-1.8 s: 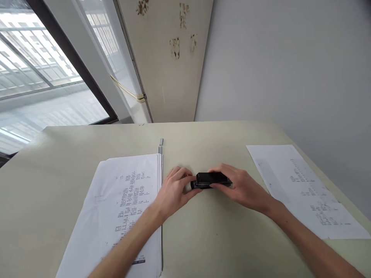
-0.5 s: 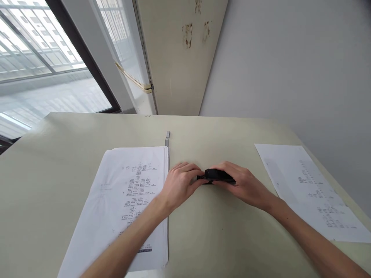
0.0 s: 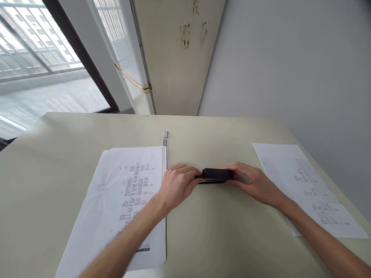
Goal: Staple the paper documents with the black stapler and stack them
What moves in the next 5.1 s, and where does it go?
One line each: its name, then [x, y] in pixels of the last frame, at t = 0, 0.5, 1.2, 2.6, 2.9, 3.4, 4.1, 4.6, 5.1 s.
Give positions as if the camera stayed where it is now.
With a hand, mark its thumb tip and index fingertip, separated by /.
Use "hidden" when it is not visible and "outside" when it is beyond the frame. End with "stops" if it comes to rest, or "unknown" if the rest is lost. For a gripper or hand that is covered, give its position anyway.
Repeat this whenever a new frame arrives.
black stapler with red button: [217, 175] [217, 175] [218, 176] [241, 166] [280, 173] [370, 189] outside [264, 173] [229, 180]
gray strip of staples: hidden hidden hidden [202, 199] [214, 188] hidden hidden hidden [292, 185]
left hand: [203, 178]/[203, 177] [203, 178]/[203, 177] [195, 181]/[195, 176] [196, 176]/[209, 183] [215, 172]/[220, 174] [308, 171]/[299, 165] [312, 189]/[316, 184] [204, 169]/[211, 172] [166, 190]/[175, 186]
right hand: [226, 179]/[220, 173] [234, 170]/[222, 170] [227, 183]/[220, 169] [235, 153]/[237, 165] [279, 155]/[270, 166] outside outside [276, 175]/[262, 163] [233, 184]/[232, 177]

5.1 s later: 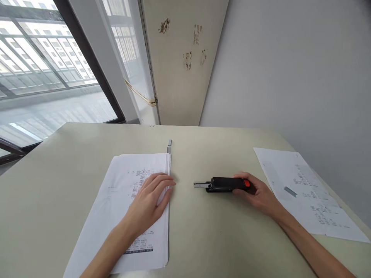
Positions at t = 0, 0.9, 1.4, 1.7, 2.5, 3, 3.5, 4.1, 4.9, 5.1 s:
black stapler with red button: [229, 185] [227, 188] [227, 187] [227, 188] [227, 189] stops
left hand: [171, 191]/[178, 188] [166, 200]/[174, 185] [196, 213]/[201, 185] [208, 217]/[216, 192] [174, 202]/[179, 181] [134, 191]/[131, 171] stops
right hand: [232, 188]/[231, 182] [230, 191]/[226, 184] [229, 191]/[226, 184] [228, 192]/[225, 185] [229, 194]/[225, 183] [228, 195]/[224, 184] [227, 194]/[225, 187] stops

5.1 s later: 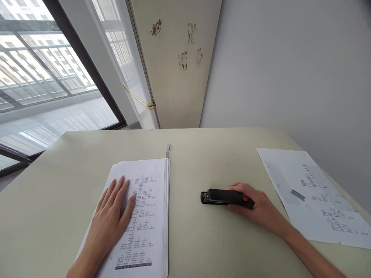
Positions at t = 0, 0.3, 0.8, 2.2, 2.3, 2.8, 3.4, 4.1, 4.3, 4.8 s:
black stapler with red button: [227, 198] [226, 198] [220, 200] [219, 200] [219, 200] [220, 199] [224, 198] stops
gray strip of staples: [168, 154] [168, 154] [168, 154] [168, 154] [168, 154] [168, 154] [176, 152] [188, 149] [193, 147] [210, 195]
left hand: [133, 199]/[128, 180] [134, 200]/[129, 179] [207, 209]/[206, 182] [204, 204]/[202, 198] [204, 203]/[202, 199] [192, 201]/[191, 199] [173, 162]/[171, 158] [174, 150]/[173, 153] [191, 149]/[190, 155] [207, 189]/[210, 205]
right hand: [229, 204]/[226, 194] [228, 204]/[224, 195] [237, 202]/[225, 191] [239, 199]/[228, 180] [237, 203]/[227, 183] [233, 206]/[227, 198] [235, 206]/[228, 195] [235, 203]/[227, 195] [235, 206]/[228, 188] [217, 196]/[206, 214]

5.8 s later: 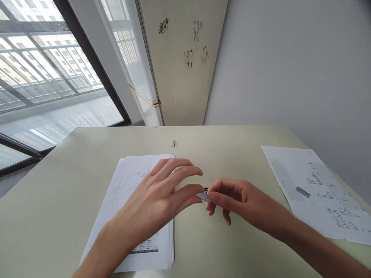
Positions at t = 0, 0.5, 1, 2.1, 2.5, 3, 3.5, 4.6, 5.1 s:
gray strip of staples: [203, 197] [197, 190] [199, 190] [198, 191] [198, 191] [203, 190] [208, 190] hidden hidden
left hand: [199, 196]/[203, 193] [195, 191]/[197, 189] [197, 193]/[199, 189] [192, 200]/[193, 187] [196, 208]/[198, 185] [202, 209]/[204, 184] [208, 211]/[211, 185] [211, 212]/[215, 188] [149, 196]/[146, 174]
right hand: [208, 192]/[207, 203] [257, 172]/[251, 174] [259, 175]/[255, 178] [244, 195]/[240, 184] [229, 198]/[220, 188] [225, 197]/[221, 188] [225, 196]/[221, 189] [226, 198]/[224, 189] [232, 200]/[229, 191]

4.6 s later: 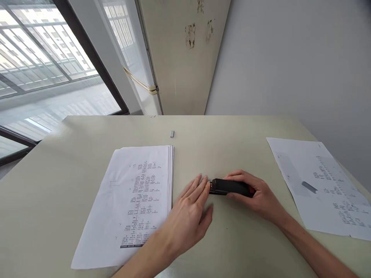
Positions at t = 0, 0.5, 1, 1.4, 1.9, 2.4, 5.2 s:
black stapler with red button: [231, 188] [231, 188] [230, 189] [230, 188] [230, 188] [230, 188] [249, 163]
left hand: [210, 207]/[215, 183] [144, 190]/[140, 166] [137, 197]/[136, 174] [143, 265]/[138, 212] [138, 268]/[139, 221] [135, 266]/[141, 230] unknown
right hand: [227, 192]/[224, 184] [232, 194]/[230, 185] [231, 194]/[230, 187] [231, 193]/[229, 187] [231, 193]/[229, 187] [231, 194]/[228, 187] [250, 169]/[250, 167]

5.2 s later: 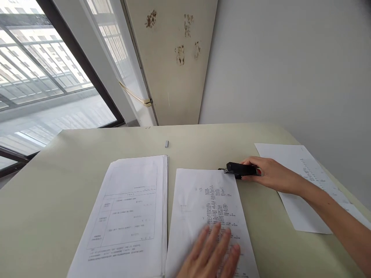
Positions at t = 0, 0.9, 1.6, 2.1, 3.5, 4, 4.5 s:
right hand: [242, 176]/[242, 173] [226, 150]/[223, 159] [219, 154]/[215, 155] [224, 151]/[218, 156] [248, 173]/[240, 166] [250, 169]/[244, 162] [245, 168]/[239, 160]

